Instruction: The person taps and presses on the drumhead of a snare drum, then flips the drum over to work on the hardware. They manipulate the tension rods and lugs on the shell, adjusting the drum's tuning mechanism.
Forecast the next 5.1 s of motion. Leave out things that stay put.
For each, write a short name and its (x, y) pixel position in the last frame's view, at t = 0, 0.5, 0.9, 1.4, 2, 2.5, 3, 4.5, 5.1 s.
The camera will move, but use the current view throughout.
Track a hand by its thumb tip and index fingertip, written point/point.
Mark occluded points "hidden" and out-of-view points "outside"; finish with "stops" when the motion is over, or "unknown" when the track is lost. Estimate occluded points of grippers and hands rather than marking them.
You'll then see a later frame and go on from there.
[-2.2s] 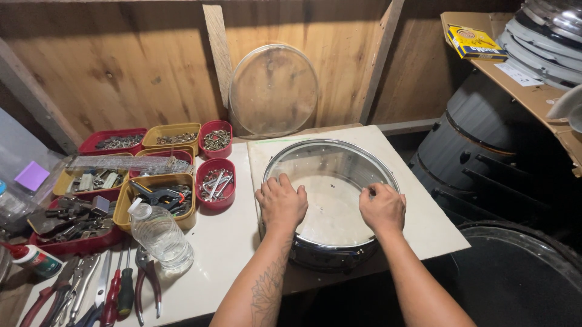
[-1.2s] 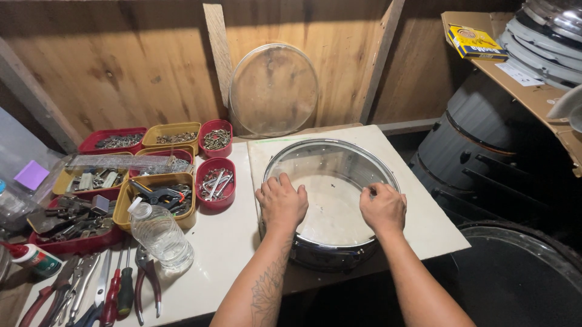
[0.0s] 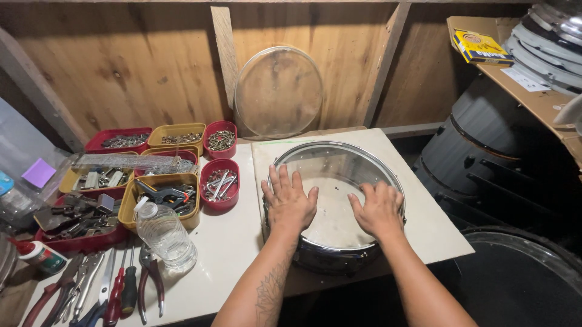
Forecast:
snare drum with clear head and chrome rim: (334, 206) (334, 206) (334, 206) (334, 206) (334, 206) (334, 206) (334, 206) (339, 185) (348, 146)
left hand: (318, 189)/(296, 176) (319, 189)/(296, 174) (318, 190)/(295, 174) (317, 190)/(295, 175) (318, 190)/(295, 176) (317, 190)/(294, 175) (320, 191)/(298, 175) (287, 272)/(283, 258) (273, 284)/(271, 268)
right hand: (351, 195)/(363, 190) (353, 195)/(364, 185) (354, 194)/(366, 185) (355, 195)/(366, 185) (355, 195)/(367, 185) (356, 194)/(368, 185) (357, 193)/(369, 183) (371, 205)/(378, 214) (397, 141)/(403, 154)

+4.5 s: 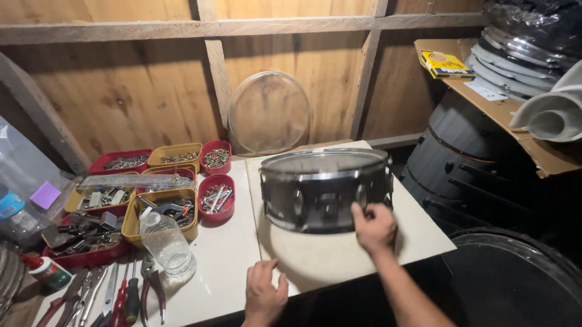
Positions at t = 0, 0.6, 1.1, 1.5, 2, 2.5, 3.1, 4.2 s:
snare drum with clear head and chrome rim: (326, 191) (332, 155) (330, 154) (338, 167) (349, 214) (347, 216) (331, 216) (333, 216)
left hand: (281, 274)/(277, 261) (269, 287)/(267, 272) (275, 285)/(270, 271) (279, 287)/(274, 273) (304, 254)/(293, 216) (325, 241)/(307, 236) (388, 258)/(379, 253) (244, 226)/(247, 221)
right hand: (356, 207)/(363, 215) (376, 148)/(382, 160) (375, 146)/(381, 160) (388, 162)/(394, 170) (409, 259)/(409, 256) (411, 266)/(409, 264) (386, 226)/(406, 221) (395, 214)/(400, 210)

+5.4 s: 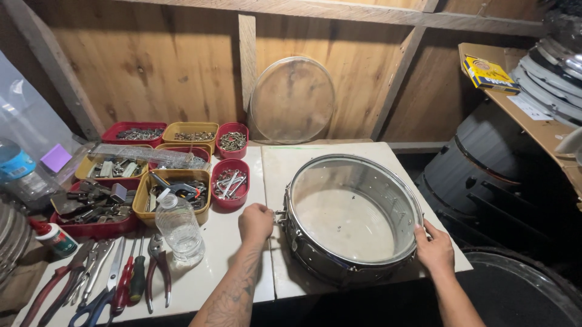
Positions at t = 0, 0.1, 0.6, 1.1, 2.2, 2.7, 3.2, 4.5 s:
snare drum with clear head and chrome rim: (351, 219) (351, 220) (353, 220) (353, 220) (352, 218) (358, 217) (363, 215) (364, 215)
left hand: (269, 212)/(269, 213) (271, 211)/(271, 210) (284, 210)/(288, 205) (264, 215)/(267, 209) (280, 212)/(279, 211) (291, 235)/(287, 226) (303, 238)/(297, 219) (295, 242)/(296, 225)
right hand: (417, 226)/(421, 221) (417, 227)/(422, 222) (417, 226)/(423, 221) (418, 225)/(423, 221) (418, 226)/(422, 221) (423, 214)/(426, 208) (418, 197)/(421, 186) (325, 224)/(322, 213)

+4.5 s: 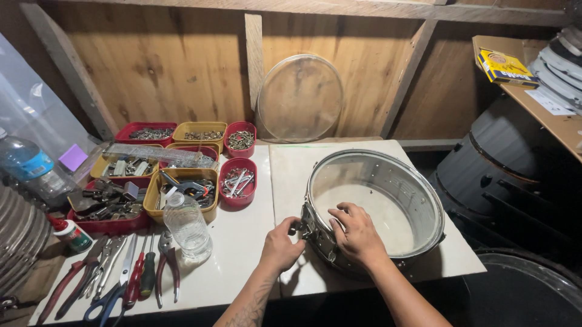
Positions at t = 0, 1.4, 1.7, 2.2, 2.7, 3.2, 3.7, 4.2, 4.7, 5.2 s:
left hand: (301, 240)/(303, 224) (315, 254)/(306, 251) (307, 257)/(297, 241) (308, 241)/(301, 221) (311, 239)/(302, 220) (310, 247)/(298, 224) (306, 252)/(291, 231) (303, 256)/(290, 239) (306, 251)/(292, 231) (325, 256)/(312, 236)
right hand: (332, 222)/(329, 212) (333, 221)/(332, 211) (334, 220)/(332, 211) (336, 220)/(334, 211) (334, 221)/(333, 211) (335, 220)/(334, 212) (333, 221)/(334, 213) (332, 222)/(334, 214) (326, 230)/(334, 217) (343, 255)/(343, 240)

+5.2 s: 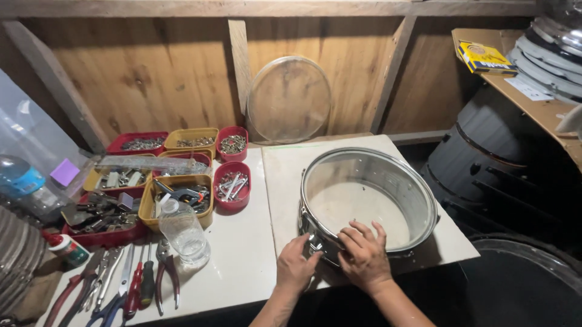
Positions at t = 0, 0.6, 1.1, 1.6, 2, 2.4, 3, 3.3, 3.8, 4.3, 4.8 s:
snare drum with clear head and chrome rim: (367, 209) (365, 212) (365, 211) (365, 211) (365, 210) (360, 218) (372, 222) (384, 225) (385, 223) (384, 216) (384, 217)
left hand: (322, 253)/(308, 234) (329, 257)/(317, 243) (326, 258)/(316, 244) (326, 260)/(314, 242) (331, 243)/(315, 225) (341, 204)/(326, 174) (369, 155)/(364, 134) (389, 158)/(389, 137) (390, 146)/(384, 136) (396, 139)/(391, 131) (393, 145)/(388, 135)
right hand: (338, 250)/(338, 236) (349, 256)/(347, 242) (349, 256)/(346, 242) (351, 255)/(349, 241) (354, 234)/(353, 220) (368, 191)/(370, 170) (380, 167)/(385, 153) (401, 165)/(400, 140) (397, 150)/(390, 138) (399, 146)/(395, 136) (396, 144)/(392, 145)

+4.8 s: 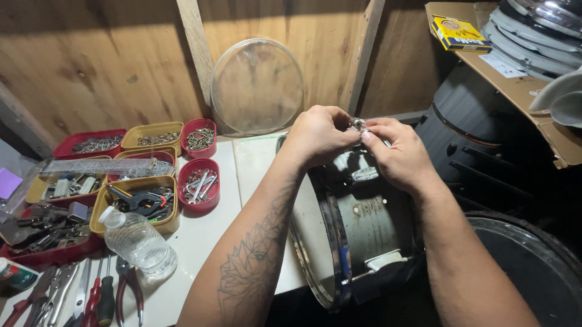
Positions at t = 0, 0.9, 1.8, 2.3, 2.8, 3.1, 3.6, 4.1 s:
left hand: (358, 136)/(354, 125) (348, 119)/(344, 120) (352, 126)/(354, 120) (355, 121)/(352, 117) (350, 110)/(349, 110) (349, 111)/(349, 111) (347, 112)/(349, 114) (348, 121)/(353, 125)

